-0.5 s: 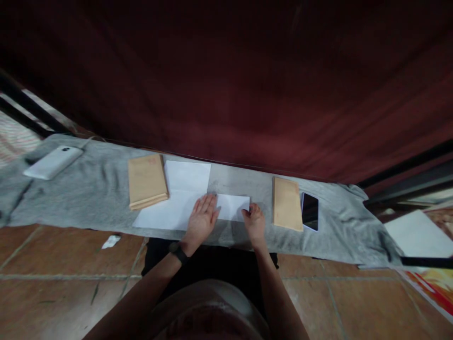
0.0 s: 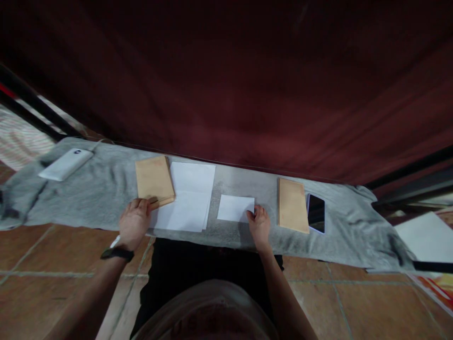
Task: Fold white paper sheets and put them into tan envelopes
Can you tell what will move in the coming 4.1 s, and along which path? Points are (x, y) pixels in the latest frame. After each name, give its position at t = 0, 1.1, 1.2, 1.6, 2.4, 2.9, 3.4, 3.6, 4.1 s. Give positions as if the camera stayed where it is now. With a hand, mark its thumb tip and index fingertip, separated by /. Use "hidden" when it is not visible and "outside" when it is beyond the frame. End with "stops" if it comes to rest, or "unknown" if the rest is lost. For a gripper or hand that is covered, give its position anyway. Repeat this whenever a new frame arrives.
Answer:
tan envelope: hidden hidden hidden (203, 193) (203, 206) (231, 230) (230, 223) stops
tan envelope: (154, 179) (191, 202) (190, 202) (187, 205) (153, 189) stops
left hand: (152, 206)/(153, 208) (188, 214)/(175, 205) (180, 210)/(165, 204) (177, 214)/(164, 209) (211, 236)/(219, 205) (225, 255)/(245, 218) (227, 242)/(242, 212) (228, 241)/(241, 213) (228, 243)/(239, 214)
right hand: (251, 212)/(253, 209) (206, 215)/(206, 217) (203, 217)/(204, 218) (201, 221)/(202, 221) (223, 227)/(219, 226) (254, 235)/(248, 234) (258, 231)/(254, 232) (259, 231)/(259, 228) (252, 230)/(250, 230)

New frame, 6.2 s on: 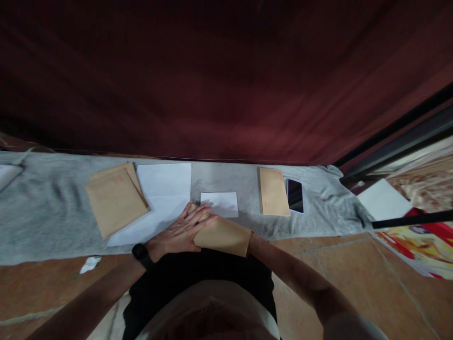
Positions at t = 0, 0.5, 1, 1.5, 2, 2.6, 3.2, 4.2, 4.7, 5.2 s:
folded white paper: (219, 204) (219, 204) (219, 204) (223, 204) (235, 193) (237, 212) (241, 211) (247, 209) hidden hidden
tan envelope: (214, 232) (215, 232) (206, 220) (187, 217) (183, 216) (190, 217) (206, 217) (219, 217) (223, 212) (221, 194)
left hand: (200, 246)/(216, 218) (204, 246)/(217, 218) (191, 229)/(203, 206) (176, 232)/(172, 206) (170, 233)/(166, 207) (178, 231)/(175, 206) (195, 230)/(192, 203) (207, 229)/(207, 202) (211, 222)/(210, 197) (221, 211)/(219, 207)
right hand: (213, 226)/(217, 228) (234, 221)/(233, 216) (233, 223)/(229, 222) (229, 204)/(236, 195) (249, 196)/(249, 197) (251, 206)/(246, 207) (243, 209)/(240, 210) (240, 214)/(237, 212) (242, 212)/(243, 212) (241, 212)/(242, 209)

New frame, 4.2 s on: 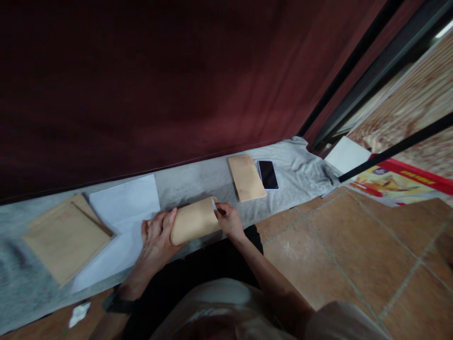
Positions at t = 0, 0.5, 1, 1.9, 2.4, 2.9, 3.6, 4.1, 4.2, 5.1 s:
tan envelope: (193, 221) (195, 215) (188, 198) (197, 201) stops
left hand: (185, 237)/(175, 211) (185, 229)/(176, 205) (191, 215)/(191, 211) (196, 212)/(192, 207) (201, 192)/(202, 181) (208, 190)/(210, 179) (211, 215)/(215, 201) (201, 233)/(202, 215) (201, 231)/(203, 215) (196, 232)/(201, 226)
right hand: (214, 212)/(211, 210) (215, 209)/(217, 209) (214, 209)/(215, 205) (217, 213)/(212, 203) (211, 219)/(205, 207) (210, 219)/(205, 209) (221, 208)/(214, 204) (213, 227)/(208, 214) (213, 227)/(208, 214) (213, 224)/(212, 222)

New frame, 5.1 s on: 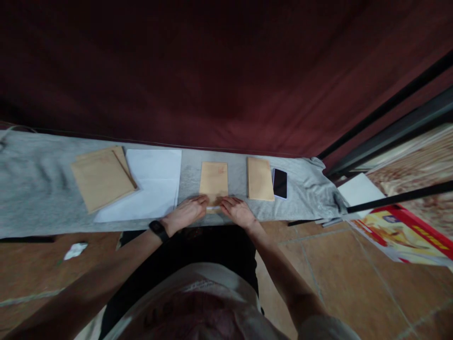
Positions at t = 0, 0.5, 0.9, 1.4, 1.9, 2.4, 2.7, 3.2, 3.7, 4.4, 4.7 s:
tan envelope: (214, 186) (214, 186) (220, 176) (214, 174) (210, 181) stops
left hand: (204, 209)/(209, 207) (206, 193)/(201, 186) (209, 188)/(207, 185) (208, 187)/(206, 181) (205, 191)/(203, 185) (211, 183)/(212, 174) (223, 174)/(223, 165) (221, 183)/(224, 173) (214, 202)/(219, 191) (205, 212)/(210, 201) (203, 214)/(209, 204)
right hand: (220, 208)/(219, 206) (228, 198)/(228, 190) (229, 189)/(226, 183) (227, 188)/(221, 186) (226, 193)/(221, 186) (217, 202)/(214, 192) (217, 202)/(214, 191) (216, 203)/(214, 193) (219, 207)/(214, 197) (222, 205)/(217, 199) (206, 195)/(201, 187)

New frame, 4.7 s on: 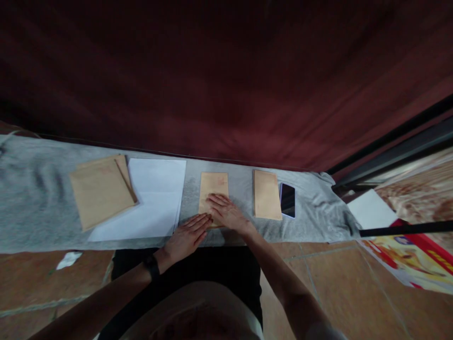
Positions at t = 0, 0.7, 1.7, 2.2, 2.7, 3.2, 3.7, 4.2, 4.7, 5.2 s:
tan envelope: (214, 197) (215, 200) (215, 198) (218, 199) (218, 202) (215, 200) (217, 200) (215, 199) (224, 187) (213, 198)
left hand: (206, 233)/(214, 222) (205, 234)/(213, 224) (203, 214)/(204, 205) (199, 196)/(199, 184) (210, 199)/(209, 186) (209, 198)/(210, 186) (221, 201)/(223, 188) (228, 238)/(235, 221) (209, 202)/(214, 195) unknown
right hand: (211, 212)/(205, 203) (208, 188)/(208, 176) (206, 229)/(207, 212) (233, 207)/(230, 206) (238, 211)/(244, 200) (216, 211)/(226, 198) (230, 223)/(236, 210) (242, 210)/(242, 205) (230, 213)/(223, 211) (222, 235)/(217, 225)

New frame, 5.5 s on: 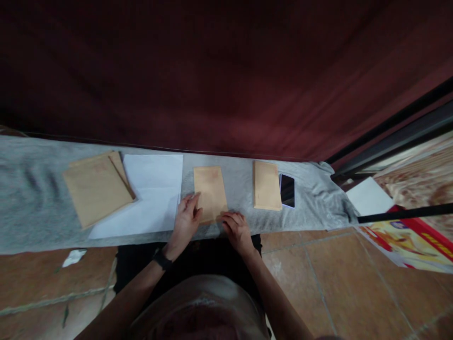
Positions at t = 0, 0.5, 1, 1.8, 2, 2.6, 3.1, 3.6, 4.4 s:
left hand: (200, 209)/(200, 196) (197, 223)/(209, 214) (196, 223)/(209, 212) (202, 217)/(206, 213) (202, 219)/(207, 214) (209, 236)/(214, 219) (208, 243)/(208, 220) (205, 242)/(207, 220) (221, 188)/(223, 176)
right hand: (223, 224)/(219, 219) (223, 223)/(219, 219) (223, 222)/(219, 220) (222, 215)/(220, 215) (218, 218)/(214, 215) (215, 230)/(212, 216) (225, 229)/(222, 215) (204, 233)/(205, 215) (213, 228)/(216, 210)

